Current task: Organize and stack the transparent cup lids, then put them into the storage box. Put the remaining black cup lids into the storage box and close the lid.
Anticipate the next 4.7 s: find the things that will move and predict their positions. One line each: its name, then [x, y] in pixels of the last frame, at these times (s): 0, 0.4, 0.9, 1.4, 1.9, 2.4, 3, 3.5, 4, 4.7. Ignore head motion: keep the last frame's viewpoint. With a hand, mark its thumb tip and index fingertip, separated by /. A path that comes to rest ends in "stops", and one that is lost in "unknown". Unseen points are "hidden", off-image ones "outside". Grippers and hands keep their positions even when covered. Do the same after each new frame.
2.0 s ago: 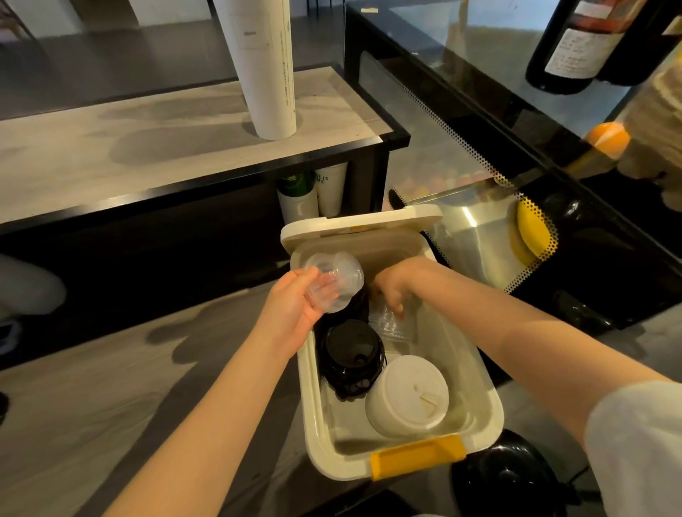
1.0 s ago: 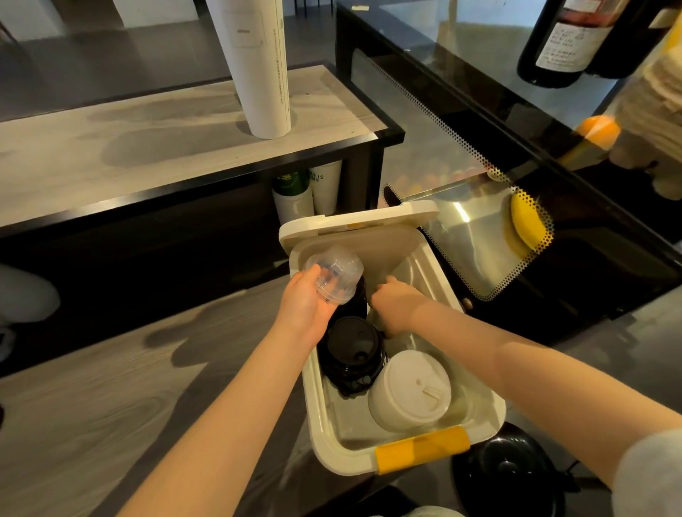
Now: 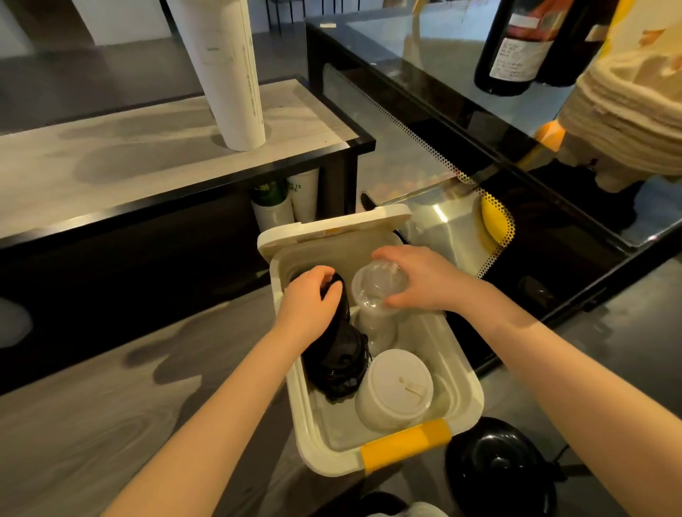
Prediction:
small stack of transparent cup lids: [378, 288] [369, 311] [366, 314] [370, 318] stops
black cup lid: hidden hidden outside outside outside outside [13, 423] [111, 395] [280, 333] [348, 307]
left hand: [338, 279]/[333, 266] [340, 342]/[338, 281] [339, 343]/[338, 281] [335, 331]/[332, 279] [152, 378]/[145, 336] outside outside [38, 449]/[26, 386] [232, 347]/[231, 316] [318, 303]/[312, 286]
right hand: [379, 302]/[367, 253] [379, 323]/[357, 288] [373, 320]/[370, 301] [369, 311]/[363, 284] [198, 350]/[197, 304] [26, 467]/[34, 427] outside/[18, 417] [58, 409]/[79, 372] [274, 328]/[270, 309] [351, 287]/[346, 277]

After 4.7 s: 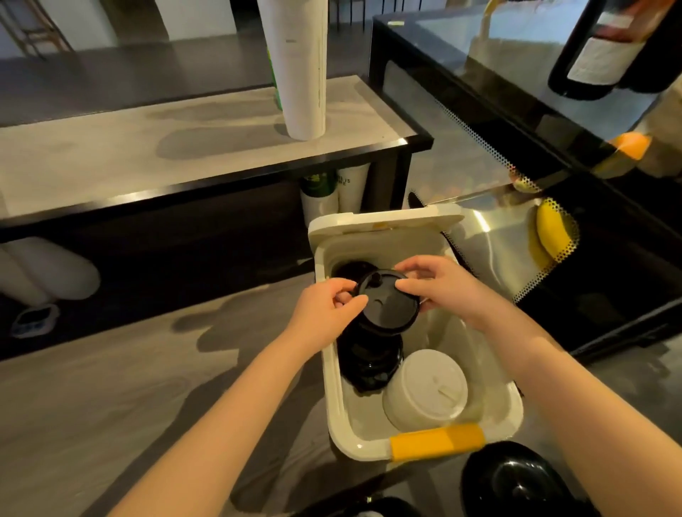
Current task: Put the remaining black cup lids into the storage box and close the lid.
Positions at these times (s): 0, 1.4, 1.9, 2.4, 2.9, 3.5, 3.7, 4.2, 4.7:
black cup lid: [387, 302] [369, 315] [361, 277] [358, 279] [359, 280] [359, 280] [359, 280] [359, 280] hidden
white storage box lid with yellow handle: [386, 221] [386, 221] [386, 221] [386, 221] [386, 221] [378, 223] [376, 223] [390, 225] [406, 274]
left hand: [360, 293]/[355, 277] [334, 291]/[324, 267] [334, 290]/[321, 262] [335, 292]/[325, 267] [332, 281]/[308, 256] [364, 217]/[353, 218] [359, 222]/[352, 221] [367, 226]/[360, 215] [385, 359]/[375, 322]
right hand: [395, 281]/[389, 271] [381, 304]/[373, 289] [372, 265]/[380, 257] [357, 292]/[353, 265] [372, 274]/[366, 260] [399, 222]/[404, 209] [401, 223]/[409, 219] [422, 225]/[428, 217] [449, 366]/[462, 331]

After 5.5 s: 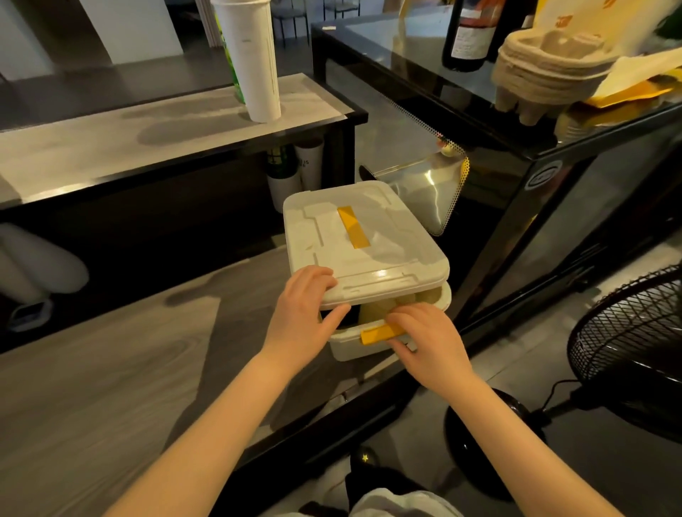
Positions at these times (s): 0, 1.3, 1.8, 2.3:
left hand: [349, 304]/[333, 287] [375, 304]/[364, 277] [390, 306]/[360, 292] [383, 286]/[366, 296]
right hand: [387, 346]/[385, 324] [411, 271]/[408, 257] [410, 294]/[408, 258] [410, 274]/[412, 264]

